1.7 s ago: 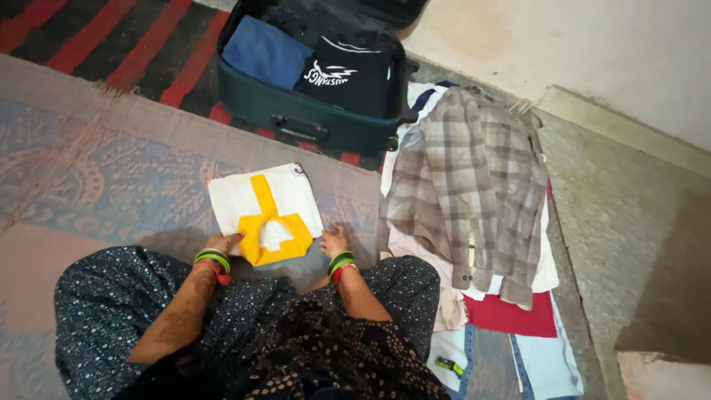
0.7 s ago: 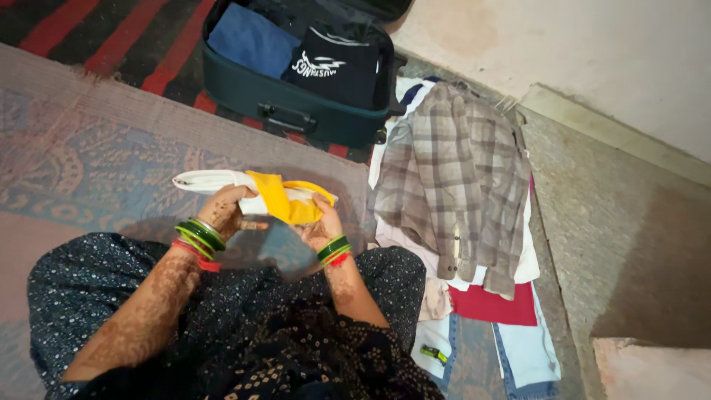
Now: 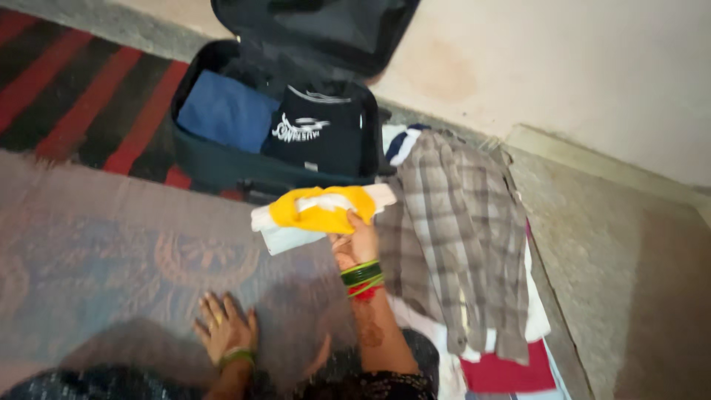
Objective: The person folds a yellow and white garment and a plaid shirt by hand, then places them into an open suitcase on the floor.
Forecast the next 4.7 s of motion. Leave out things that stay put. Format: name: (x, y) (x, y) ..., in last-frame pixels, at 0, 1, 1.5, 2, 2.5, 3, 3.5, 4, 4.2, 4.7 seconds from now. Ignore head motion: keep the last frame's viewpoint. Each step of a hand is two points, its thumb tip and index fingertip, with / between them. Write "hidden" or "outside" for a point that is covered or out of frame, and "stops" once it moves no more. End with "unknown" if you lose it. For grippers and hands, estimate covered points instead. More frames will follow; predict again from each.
folded white polo shirt with yellow collar: (322, 212) (323, 134) (318, 119) stops
grey-brown plaid shirt: (455, 236) (455, 236) (455, 236) (455, 236) (457, 239) (453, 238) (457, 236) (452, 239) (452, 242) (473, 237)
left hand: (251, 310)/(222, 293) (250, 341)/(223, 319) (247, 336)/(217, 313) (237, 328)/(208, 307) (236, 333)/(209, 312) (235, 330)/(207, 312) (237, 329)/(208, 311) (240, 325)/(212, 305) stops
right hand: (350, 211)/(353, 198) (351, 159)/(344, 157) (401, 194)/(424, 183) (410, 254)/(421, 240) (451, 260)/(472, 258) (440, 257)/(450, 241) (363, 244)/(380, 233) (367, 246)/(375, 241) (373, 250)/(376, 248) (465, 242)/(463, 241)

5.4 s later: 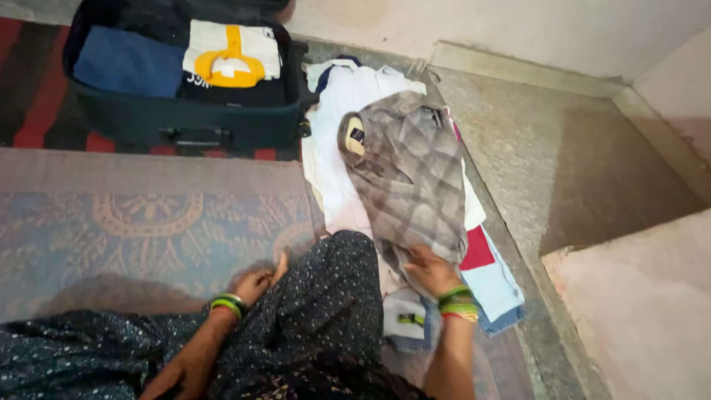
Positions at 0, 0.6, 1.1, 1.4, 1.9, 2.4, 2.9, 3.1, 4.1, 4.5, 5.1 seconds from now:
grey-brown plaid shirt: (411, 183) (411, 189) (407, 185) (405, 188) (343, 220) (313, 234) (311, 243) (314, 238) (87, 271) outside outside
left hand: (268, 280)/(271, 273) (275, 301)/(268, 296) (261, 313)/(261, 311) (267, 307)/(257, 307) (229, 252)/(255, 268) (199, 272)/(185, 246) (185, 288)/(199, 272) (197, 303)/(206, 284) outside outside outside
right hand: (407, 266)/(413, 247) (319, 217)/(324, 202) (345, 207)/(366, 198) (358, 198)/(363, 194) (275, 279)/(262, 273) (270, 264)/(267, 261) (292, 206)/(286, 198) (301, 198)/(295, 186) outside (465, 140)/(470, 149) (429, 181)/(434, 182)

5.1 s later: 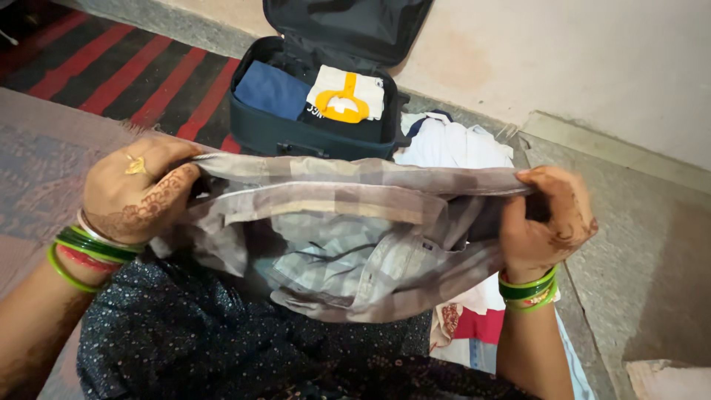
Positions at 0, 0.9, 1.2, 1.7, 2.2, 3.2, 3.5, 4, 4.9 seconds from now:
grey-brown plaid shirt: (344, 228) (360, 181) (373, 220) (324, 174) (309, 157) (297, 154) (300, 160) (293, 158) (300, 155)
left hand: (191, 170)/(196, 164) (179, 116)/(162, 97) (198, 240)/(180, 232) outside (263, 232)/(269, 200) (238, 260)/(233, 237) (236, 242)/(222, 216) (181, 225)/(174, 215) (257, 265)/(273, 250)
right hand: (520, 184)/(525, 183) (571, 164)/(583, 159) (552, 214)/(569, 218) (468, 76)/(473, 64) (333, 230)/(337, 212) (338, 235)/(341, 230) (338, 240)/(339, 225) (361, 217)/(363, 206) (317, 265)/(311, 244)

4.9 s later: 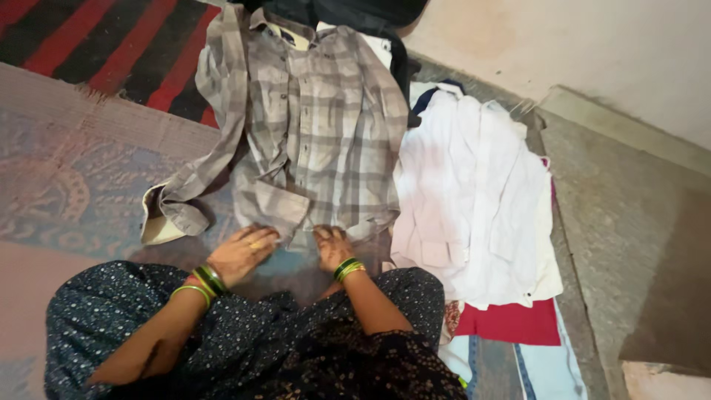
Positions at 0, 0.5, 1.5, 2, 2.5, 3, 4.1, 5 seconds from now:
grey-brown plaid shirt: (306, 133) (301, 141) (302, 140) (304, 140) (292, 156) (289, 159) (286, 161) (284, 161)
left hand: (256, 260)/(273, 243) (227, 224)/(224, 198) (237, 227)/(237, 215) (195, 227)/(203, 214) (165, 247)/(161, 253) (254, 272)/(256, 252) (276, 295)/(276, 284) (259, 263)/(263, 241)
right hand: (320, 257)/(314, 233) (313, 256)/(297, 232) (308, 268)/(298, 239) (311, 250)/(300, 236) (290, 282)/(290, 276) (369, 219)/(378, 210) (382, 229)/(386, 232) (305, 272)/(303, 268)

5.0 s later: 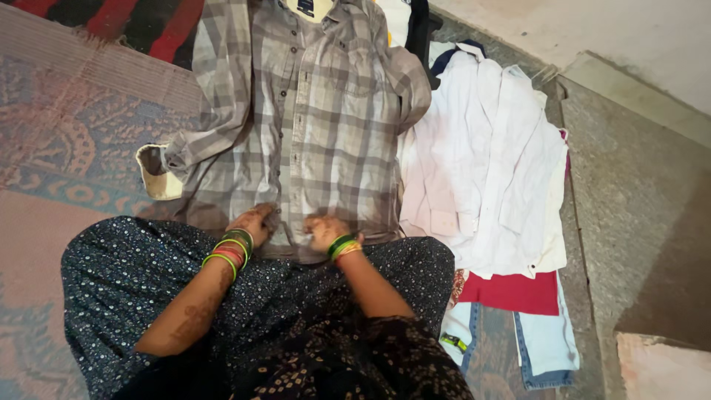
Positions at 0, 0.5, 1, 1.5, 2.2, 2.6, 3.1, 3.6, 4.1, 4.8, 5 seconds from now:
grey-brown plaid shirt: (297, 124) (303, 120) (302, 129) (301, 131) (305, 128) (300, 128) (301, 124) (305, 127) (309, 134) (307, 140) (307, 129)
left hand: (269, 229)/(272, 207) (271, 218)/(278, 207) (275, 218)/(278, 204) (283, 215)/(284, 213) (285, 216)/(287, 212) (289, 222)/(285, 205) (281, 219)/(277, 204) (291, 215)/(284, 200) (291, 218)/(274, 203) (293, 246)/(295, 223) (291, 242)/(294, 229)
right hand: (315, 240)/(313, 236) (301, 234)/(316, 228) (307, 218)/(312, 215) (296, 220)/(299, 214) (298, 219)/(296, 211) (293, 223)/(297, 222) (290, 224)/(294, 218) (299, 221)/(302, 216) (297, 224)/(301, 219) (301, 193)/(299, 179) (293, 194)/(298, 185)

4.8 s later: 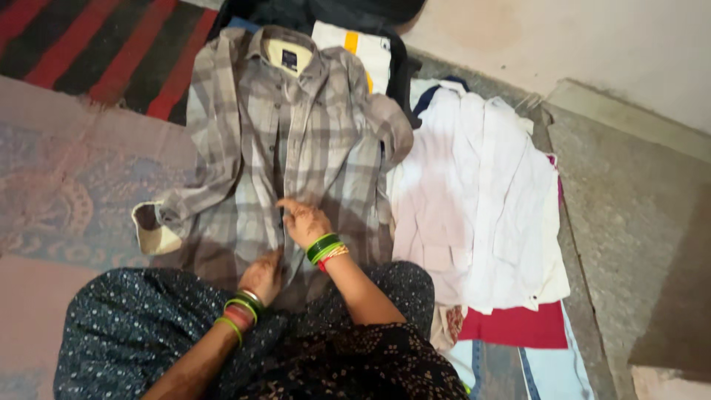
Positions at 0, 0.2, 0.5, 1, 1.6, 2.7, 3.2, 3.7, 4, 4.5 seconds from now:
left hand: (280, 270)/(282, 248) (278, 267)/(280, 253) (277, 262)/(280, 248) (264, 222)/(268, 211) (270, 225)/(274, 216) (279, 227)/(281, 222) (280, 225)/(281, 221) (279, 228)/(278, 228) (276, 226)/(269, 211) (278, 227)/(271, 215)
right hand: (284, 218)/(282, 205) (276, 219)/(282, 210) (288, 217)/(281, 205) (285, 217)/(280, 213) (296, 216)/(296, 197) (287, 219)/(290, 202) (288, 221)/(293, 201) (283, 221)/(283, 196) (285, 223)/(294, 206) (291, 228)/(298, 214)

